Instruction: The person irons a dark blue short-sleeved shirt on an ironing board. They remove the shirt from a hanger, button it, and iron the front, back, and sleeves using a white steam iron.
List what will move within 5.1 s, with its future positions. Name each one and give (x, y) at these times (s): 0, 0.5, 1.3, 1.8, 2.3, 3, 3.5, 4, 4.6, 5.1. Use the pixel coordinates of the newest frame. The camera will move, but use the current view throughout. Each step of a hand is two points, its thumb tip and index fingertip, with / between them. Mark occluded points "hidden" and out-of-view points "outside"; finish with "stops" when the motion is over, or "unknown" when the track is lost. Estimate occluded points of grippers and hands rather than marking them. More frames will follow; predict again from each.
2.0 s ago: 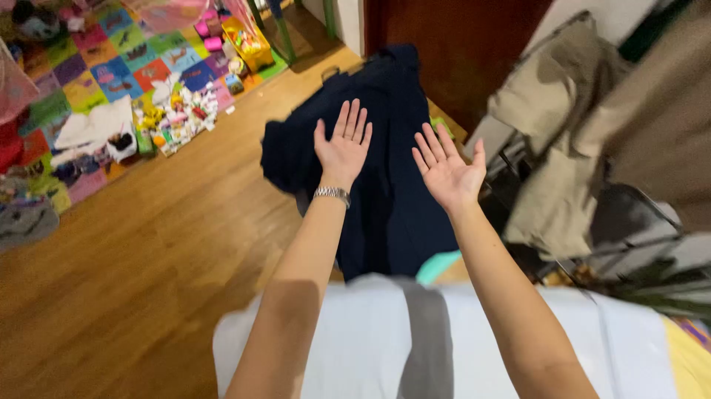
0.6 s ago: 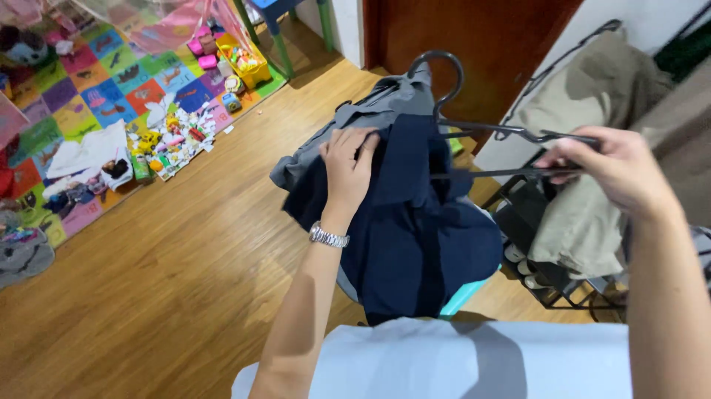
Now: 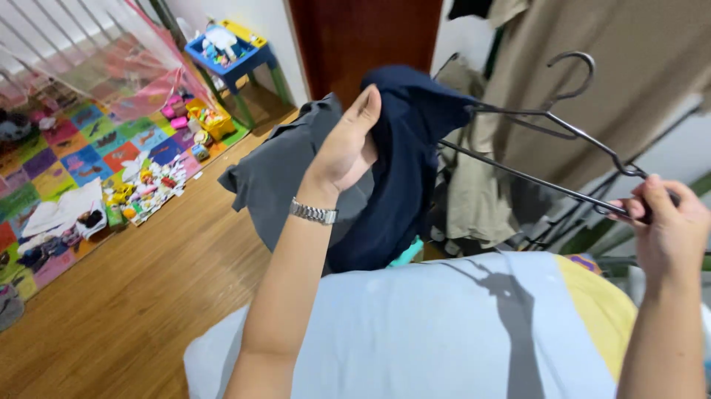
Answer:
dark blue short-sleeved shirt: (400, 166) (550, 179) (571, 190) (563, 191) (554, 219) (540, 338) (492, 331) (483, 316) (493, 312) (492, 313)
black clothes hanger: (539, 146) outside outside outside hidden hidden hidden hidden hidden hidden
left hand: (369, 96)/(392, 89) (428, 1)/outside (601, 59)/(652, 78) (586, 64)/(635, 81) (561, 56)/(582, 68) (463, 188)/(457, 168) (453, 323)/(468, 311) (493, 307)/(489, 305) (499, 308)/(495, 306) (498, 307)/(496, 306)
right hand: (652, 185)/(642, 199) outside outside outside (604, 228)/(585, 225) (659, 221)/(630, 221) (535, 342)/(538, 342) (498, 311)/(498, 310) (506, 312)/(507, 312) (507, 308)/(506, 307)

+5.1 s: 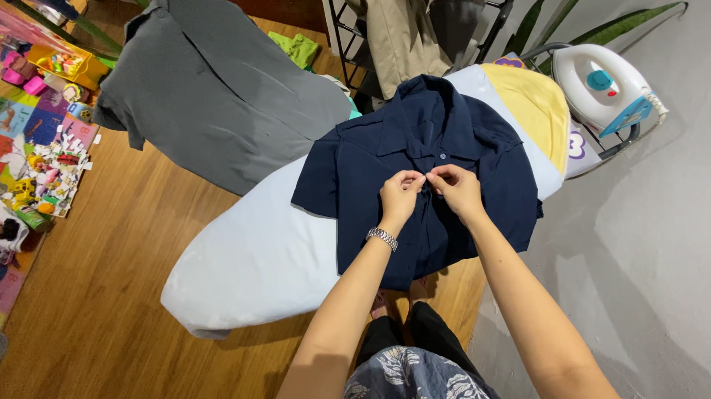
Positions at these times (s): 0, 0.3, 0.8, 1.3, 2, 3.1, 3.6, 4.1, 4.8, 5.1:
dark blue short-sleeved shirt: (424, 183) (422, 184) (424, 184) (425, 185) (453, 195) (432, 190) (422, 207) (434, 202) (443, 200) (441, 197)
left hand: (424, 177)/(422, 177) (423, 176)/(421, 177) (424, 175)/(421, 176) (409, 169)/(413, 173) (465, 193)/(476, 199) (371, 179)/(349, 173) (477, 170)/(488, 161) (465, 150)/(475, 150) (441, 145)/(467, 175) (398, 156)/(392, 151)
right hand: (430, 174)/(430, 173) (433, 172)/(431, 175) (431, 177)/(432, 179) (424, 187)/(424, 180) (406, 159)/(402, 150) (458, 165)/(470, 157) (515, 131)/(483, 150) (526, 138)/(503, 136) (524, 149)/(482, 142) (534, 146)/(532, 127)

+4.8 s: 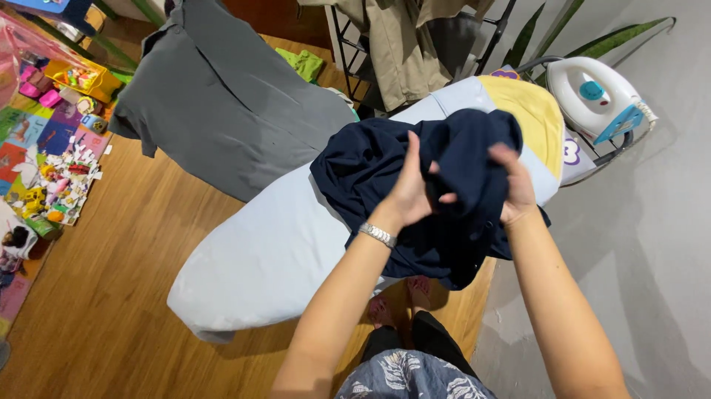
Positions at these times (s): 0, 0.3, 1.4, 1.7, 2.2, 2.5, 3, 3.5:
dark blue short-sleeved shirt: (433, 194) (432, 193) (420, 258) (439, 278) (442, 278) (528, 308) (414, 286) (385, 241)
left hand: (431, 144)/(456, 172) (392, 155)/(387, 151) (429, 247)/(428, 229) (404, 253)/(406, 245) (348, 266)/(354, 250) (392, 314)/(394, 302) (258, 261)/(271, 253) (278, 231)/(260, 224)
right hand: (505, 144)/(467, 137) (516, 143)/(515, 127) (451, 230)/(448, 193) (497, 313)/(496, 251) (569, 299)/(572, 277) (641, 295)/(654, 286) (535, 179)/(562, 207) (440, 157)/(451, 155)

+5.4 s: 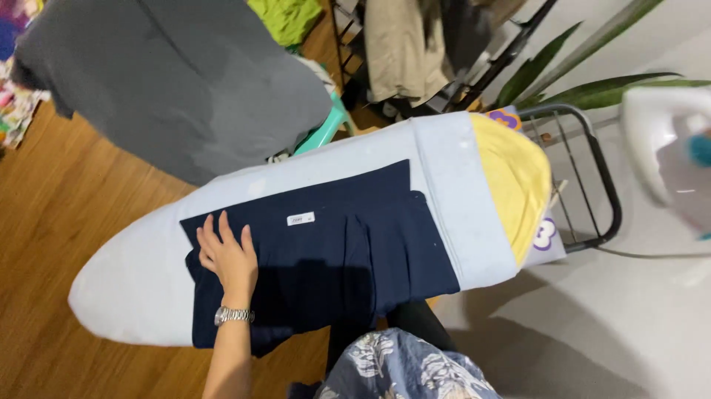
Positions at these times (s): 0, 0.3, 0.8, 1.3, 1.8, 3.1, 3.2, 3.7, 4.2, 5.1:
dark blue short-sleeved shirt: (322, 260) (322, 260) (322, 260) (322, 260) (322, 260) (322, 260) (322, 260) (295, 276) (297, 279) (264, 310)
white and teal steam iron: hidden (672, 171) (482, 161) (481, 192) (495, 244) (442, 205) (418, 196) (350, 215) (256, 229) (254, 249)
left hand: (251, 225)/(226, 209) (375, 180)/(375, 159) (429, 169)/(419, 138) (423, 170)/(414, 139) (419, 170)/(411, 138) (222, 210)/(195, 222) (226, 217)/(206, 229) (194, 221)/(181, 226) (191, 215)/(187, 217) (172, 276)/(171, 278)

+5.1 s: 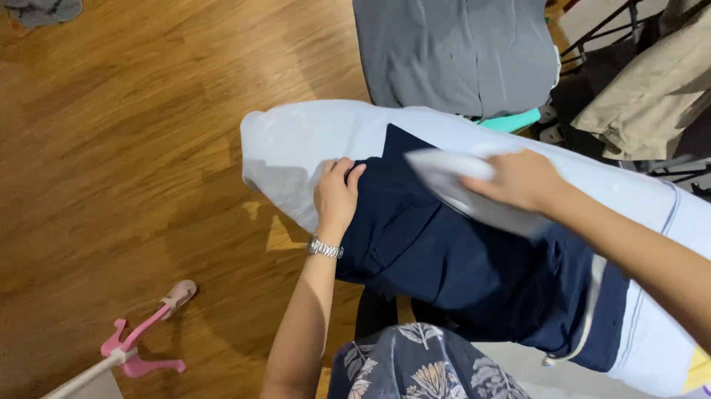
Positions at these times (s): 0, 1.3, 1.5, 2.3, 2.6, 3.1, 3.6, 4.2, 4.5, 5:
dark blue short-sleeved shirt: (467, 255) (470, 242) (482, 234) (491, 245) (490, 243) (490, 246) (478, 248) (474, 238) (470, 234) (463, 234)
white and teal steam iron: (475, 191) (483, 191) (554, 216) (599, 245) (634, 255) (660, 259) (491, 192) (471, 164) (454, 159) (402, 133)
left hand: (361, 165)/(352, 166) (412, 131)/(397, 132) (396, 129)/(386, 126) (390, 127)/(382, 129) (390, 126)/(380, 132) (388, 132)/(381, 132) (391, 128)/(384, 128) (376, 146)/(361, 155) (364, 149)/(354, 160) (358, 152)/(353, 158)
right hand: (463, 183)/(487, 173) (474, 189)/(493, 172) (549, 214)/(565, 202) (599, 242)/(618, 232) (645, 270)/(650, 239) (656, 258)/(679, 255) (485, 185)/(500, 158) (464, 161)/(479, 143) (443, 153)/(466, 143) (385, 121)/(410, 111)

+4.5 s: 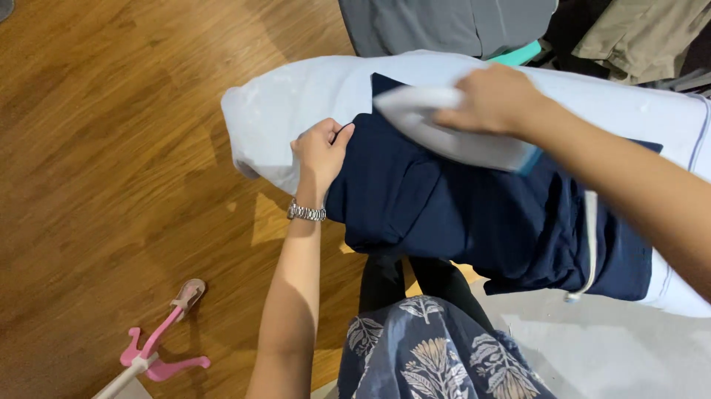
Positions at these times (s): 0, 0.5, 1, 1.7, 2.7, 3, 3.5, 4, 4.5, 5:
white and teal steam iron: (453, 126) (393, 104) (475, 132) (484, 143) (611, 187) (573, 178) (392, 118) (632, 208) (427, 130) (582, 191)
left hand: (352, 127)/(342, 141) (346, 131)/(341, 139) (473, 146)/(459, 130) (452, 151)/(439, 131) (432, 115)/(397, 87) (419, 108)/(383, 81) (339, 140)/(313, 107) (452, 133)/(422, 102) (371, 125)/(336, 102) (463, 139)/(426, 110)
right hand: (441, 121)/(464, 106) (373, 93)/(399, 77) (460, 89)/(479, 111) (481, 101)/(494, 115) (624, 190)/(624, 174) (582, 176)/(590, 156) (349, 92)/(385, 92) (648, 204)/(651, 194) (380, 110)/(417, 107) (582, 178)/(601, 177)

